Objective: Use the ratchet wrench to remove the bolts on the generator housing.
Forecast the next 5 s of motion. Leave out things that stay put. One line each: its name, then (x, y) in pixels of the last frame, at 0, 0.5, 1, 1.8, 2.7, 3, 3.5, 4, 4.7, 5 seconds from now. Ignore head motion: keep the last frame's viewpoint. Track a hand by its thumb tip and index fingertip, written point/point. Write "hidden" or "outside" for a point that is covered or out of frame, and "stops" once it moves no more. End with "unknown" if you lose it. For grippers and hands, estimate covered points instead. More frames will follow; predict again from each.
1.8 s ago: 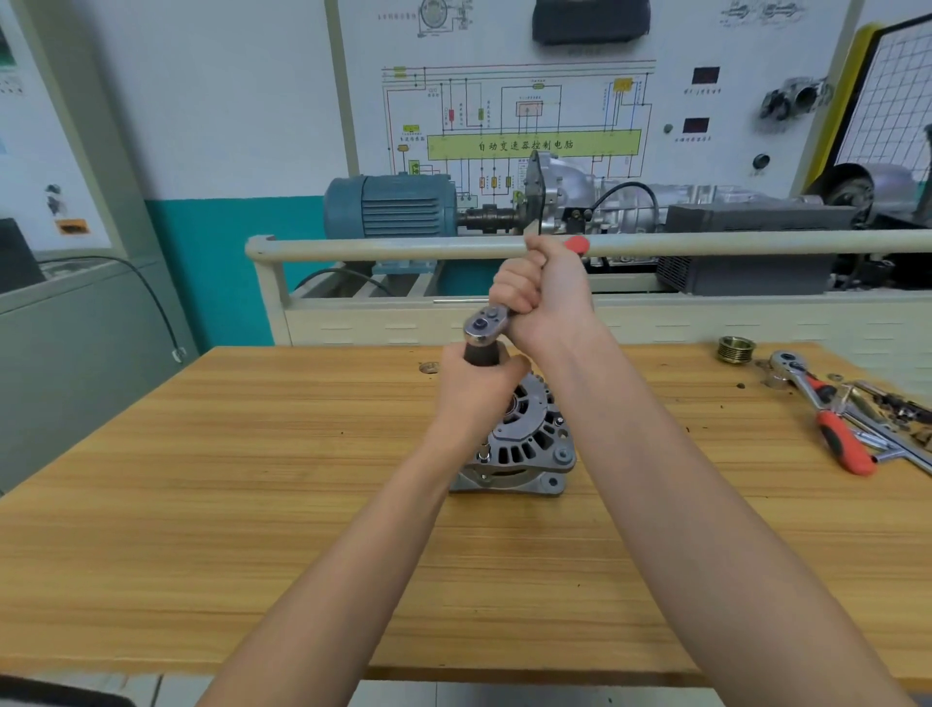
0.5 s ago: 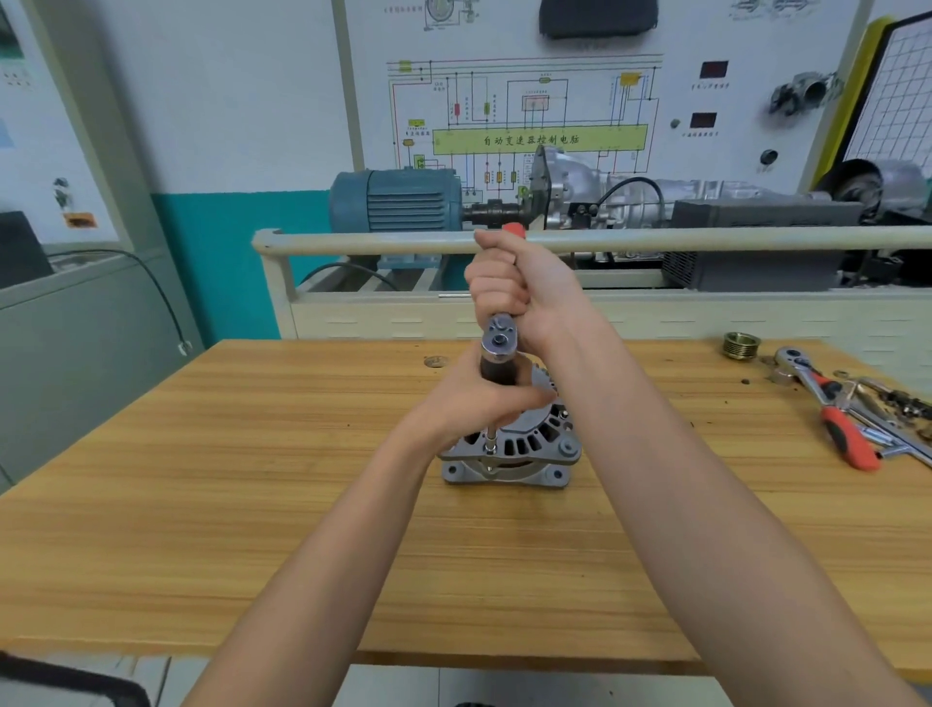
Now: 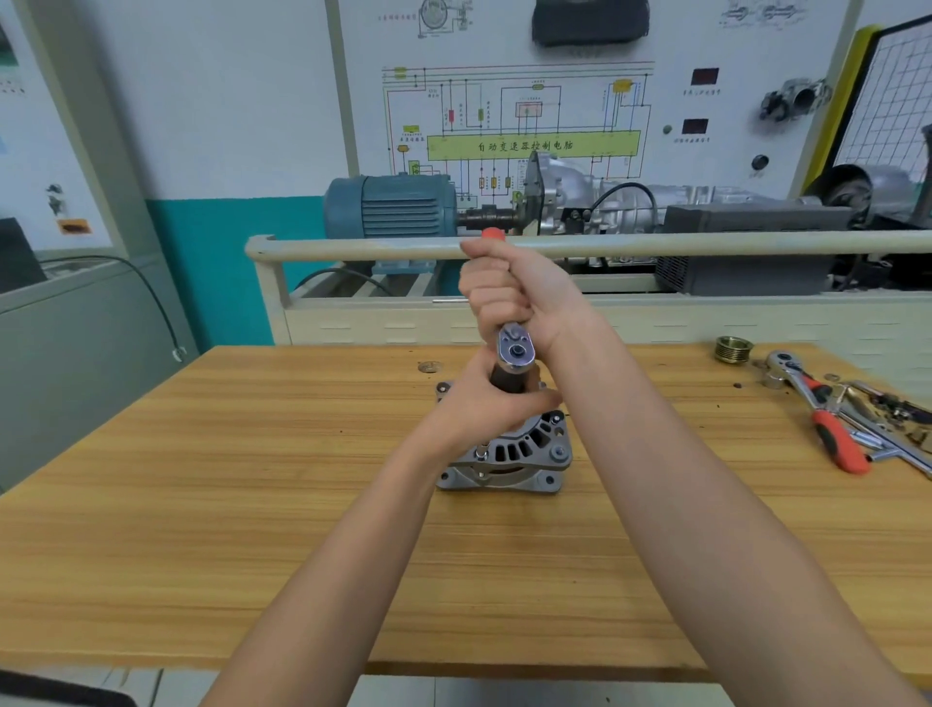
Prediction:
red-handled ratchet wrench with socket extension: (514, 338) (485, 321) (487, 330) (491, 336) (478, 333) (469, 320) (484, 323) (490, 322) (502, 334) (488, 329)
left hand: (553, 393)/(525, 402) (513, 366)/(497, 376) (527, 383)/(501, 389) (536, 403)/(503, 415) (529, 403)/(500, 411) (495, 355)/(485, 366) (514, 363)/(497, 369) (522, 368)/(504, 375) (546, 402)/(510, 411) (532, 377)/(504, 389)
right hand: (464, 244)/(515, 271) (495, 236)/(524, 262) (476, 240)/(513, 265) (466, 245)/(507, 270) (470, 241)/(508, 267) (513, 235)/(529, 269) (510, 238)/(534, 267) (519, 239)/(545, 268) (481, 242)/(521, 269) (494, 238)/(530, 264)

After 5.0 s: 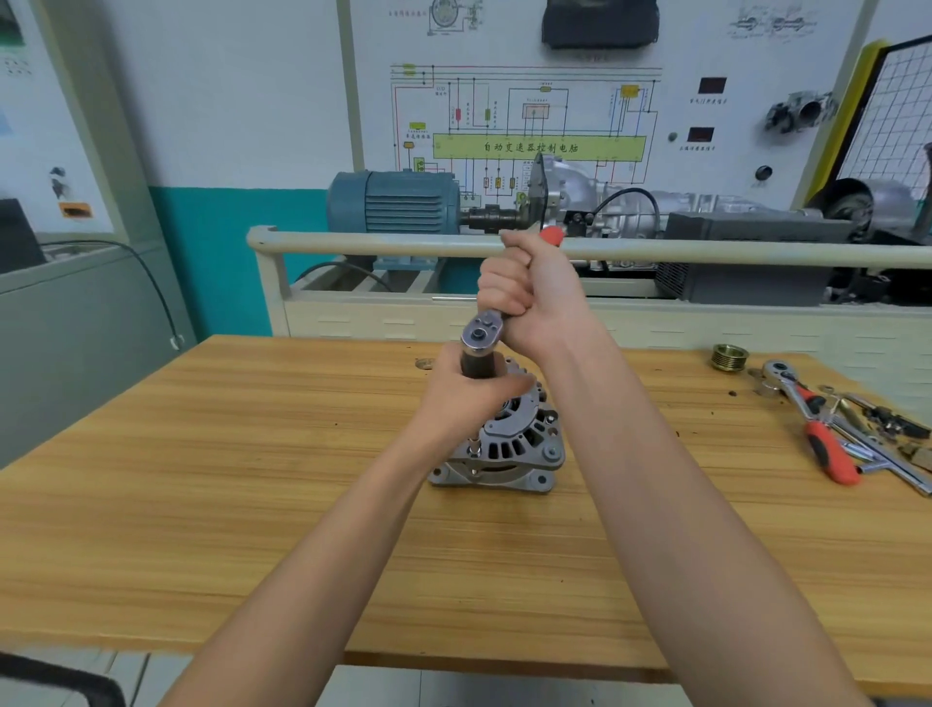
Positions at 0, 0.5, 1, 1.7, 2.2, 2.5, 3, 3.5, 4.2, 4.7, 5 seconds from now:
red-handled ratchet wrench with socket extension: (485, 327) (491, 322) (487, 334) (481, 320) (478, 319) (487, 329) (479, 329) (494, 324) (488, 324) (477, 332) (456, 314)
left hand: (527, 376)/(498, 387) (537, 384)/(504, 392) (533, 415)/(500, 415) (508, 369)/(492, 376) (498, 354)/(487, 365) (527, 396)/(493, 399) (524, 395)/(493, 395) (530, 386)/(503, 389) (524, 377)/(496, 384) (529, 409)/(497, 407) (489, 357)/(476, 365)
right hand: (494, 236)/(528, 263) (498, 236)/(532, 261) (470, 240)/(514, 264) (501, 236)/(527, 262) (523, 240)/(536, 270) (484, 235)/(518, 263) (492, 236)/(521, 265) (495, 235)/(526, 263) (493, 236)/(525, 261) (475, 234)/(510, 262) (504, 234)/(516, 263)

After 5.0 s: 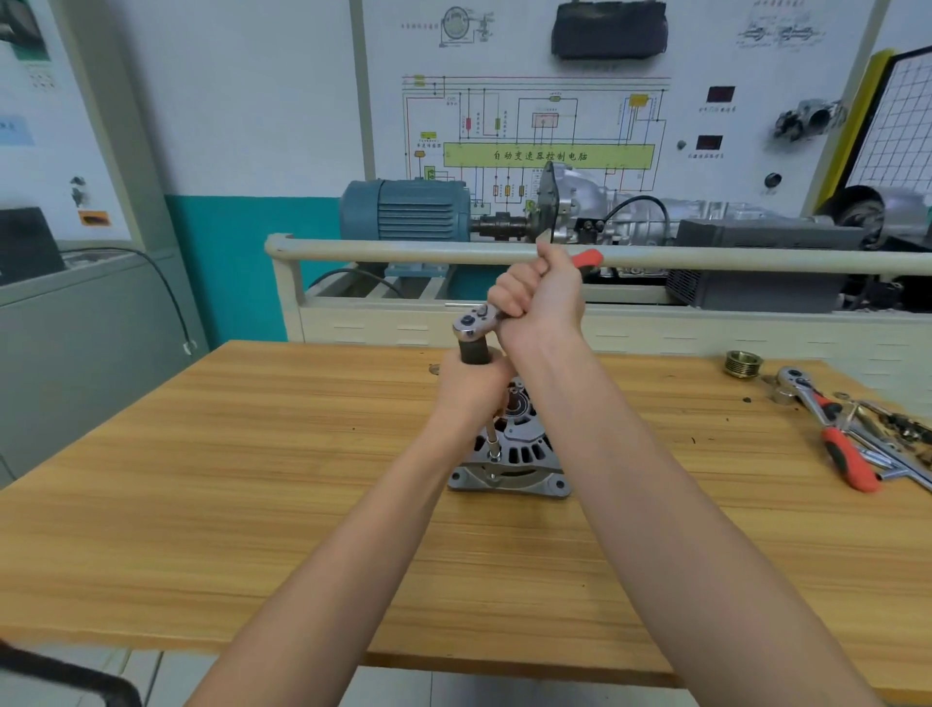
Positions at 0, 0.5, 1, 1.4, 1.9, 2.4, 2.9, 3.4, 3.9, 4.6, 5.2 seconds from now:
red-handled ratchet wrench with socket extension: (481, 321) (499, 319) (505, 321) (519, 337) (508, 325) (499, 326) (492, 322) (499, 316) (514, 322) (509, 326) (523, 336)
left hand: (512, 363)/(501, 370) (517, 359)/(511, 368) (529, 366)/(516, 371) (559, 391)/(531, 398) (541, 369)/(520, 383) (538, 387)/(515, 390) (525, 376)/(508, 386) (524, 370)/(509, 377) (543, 377)/(520, 383) (534, 376)/(515, 383) (557, 409)/(528, 410)
right hand: (528, 243)/(542, 271) (548, 247)/(561, 277) (544, 250)/(565, 277) (510, 247)/(546, 274) (538, 245)/(558, 274) (517, 242)/(542, 269) (517, 241)/(537, 267) (532, 244)/(551, 269) (527, 244)/(553, 267) (517, 243)/(548, 267) (496, 247)/(536, 271)

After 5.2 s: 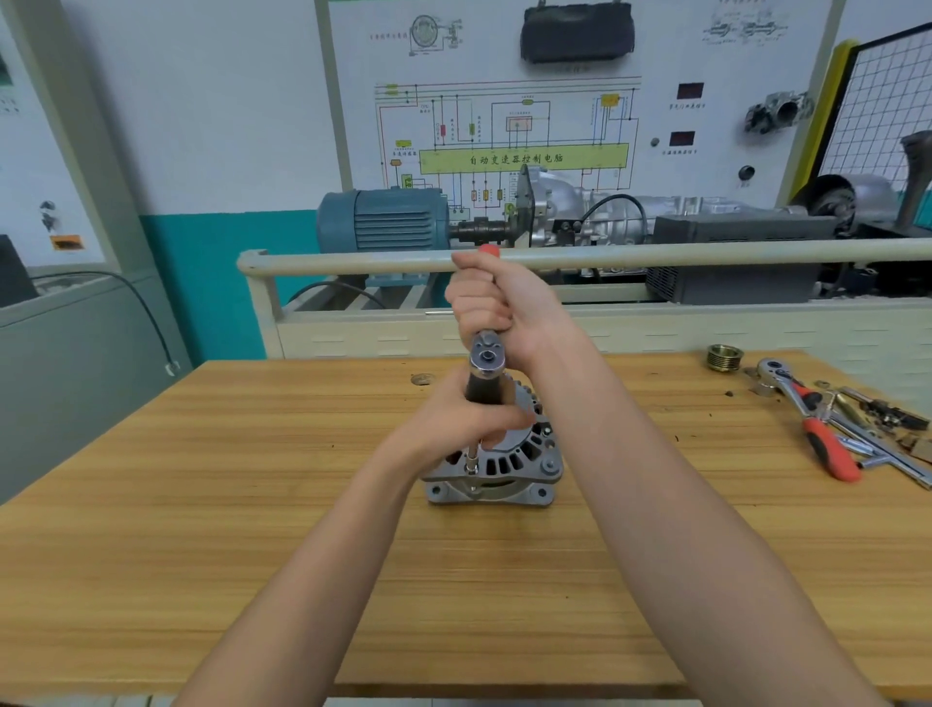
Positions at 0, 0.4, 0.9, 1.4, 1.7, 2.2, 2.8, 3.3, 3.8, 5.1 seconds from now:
red-handled ratchet wrench with socket extension: (488, 347) (486, 336) (484, 348) (468, 351) (460, 337) (466, 336) (476, 333) (469, 340) (452, 338) (474, 351)
left hand: (528, 420)/(496, 423) (518, 391)/(495, 396) (531, 416)/(495, 420) (515, 414)/(488, 418) (486, 378)/(471, 390) (488, 375)/(476, 394) (507, 381)/(486, 390) (505, 385)/(482, 398) (488, 377)/(475, 389) (524, 407)/(490, 415)
right hand: (456, 257)/(496, 281) (494, 250)/(524, 279) (469, 256)/(508, 281) (453, 255)/(490, 282) (494, 248)/(509, 279) (502, 253)/(519, 282) (504, 253)/(526, 280) (493, 251)/(518, 280) (489, 251)/(504, 282) (440, 260)/(483, 282)

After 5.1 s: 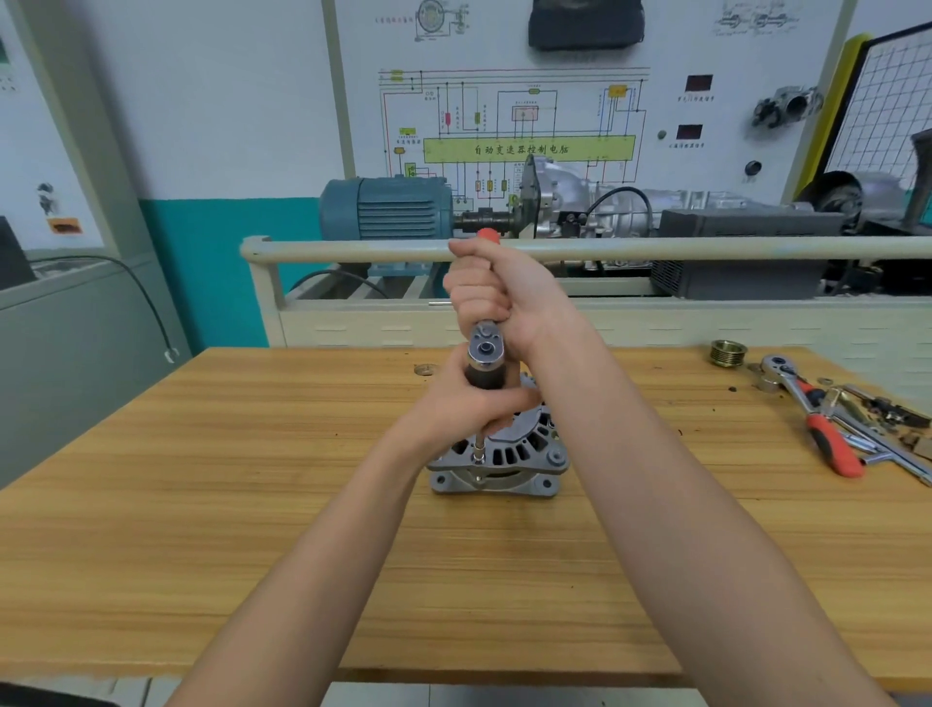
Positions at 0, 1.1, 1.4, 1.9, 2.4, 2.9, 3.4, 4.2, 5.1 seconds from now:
red-handled ratchet wrench with socket extension: (486, 338) (489, 330) (486, 341) (474, 334) (483, 344) (479, 341) (488, 342) (468, 331) (483, 335)
left hand: (535, 396)/(501, 403) (525, 379)/(504, 388) (533, 410)/(498, 417) (527, 407)/(488, 411) (536, 416)/(500, 420) (533, 418)/(497, 419) (539, 412)/(505, 416) (501, 369)/(489, 381) (521, 395)/(499, 398)
right hand: (452, 245)/(497, 268) (486, 240)/(520, 265) (458, 248)/(503, 268) (456, 244)/(494, 265) (445, 250)/(490, 272) (440, 249)/(486, 269) (455, 245)/(498, 269) (496, 237)/(517, 266) (459, 242)/(496, 266)

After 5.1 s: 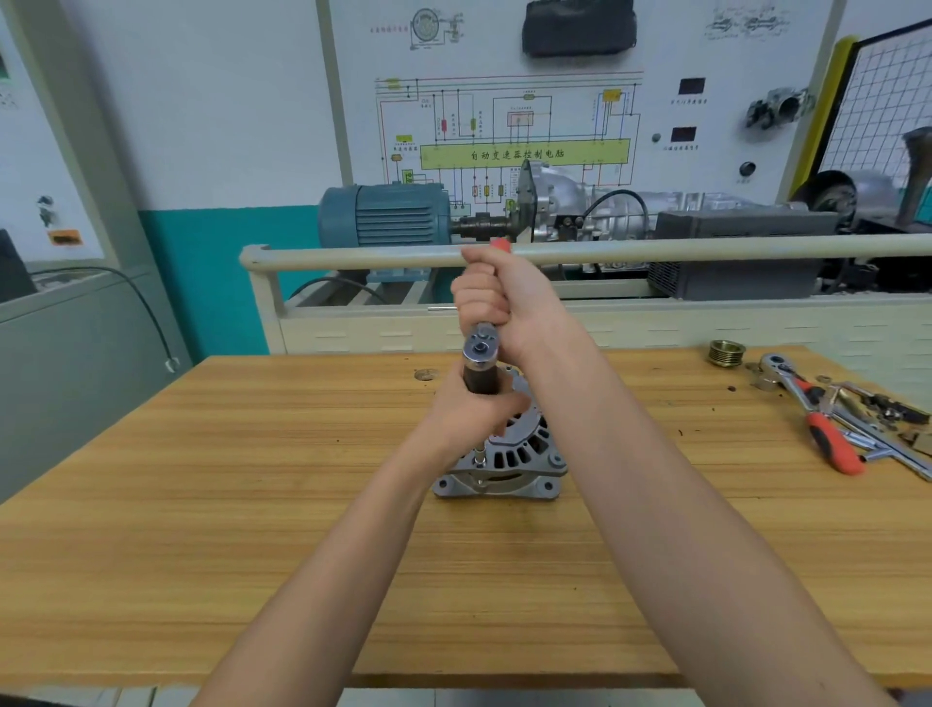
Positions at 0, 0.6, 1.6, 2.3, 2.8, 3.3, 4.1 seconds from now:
left hand: (521, 399)/(500, 403) (494, 368)/(485, 381) (508, 382)/(494, 393) (528, 399)/(504, 405) (538, 404)/(508, 410) (520, 392)/(502, 405) (518, 395)/(497, 415)
right hand: (457, 248)/(494, 272) (483, 244)/(507, 270) (489, 246)/(513, 273) (471, 245)/(509, 271) (479, 247)/(521, 272) (479, 242)/(510, 269) (450, 242)/(484, 271)

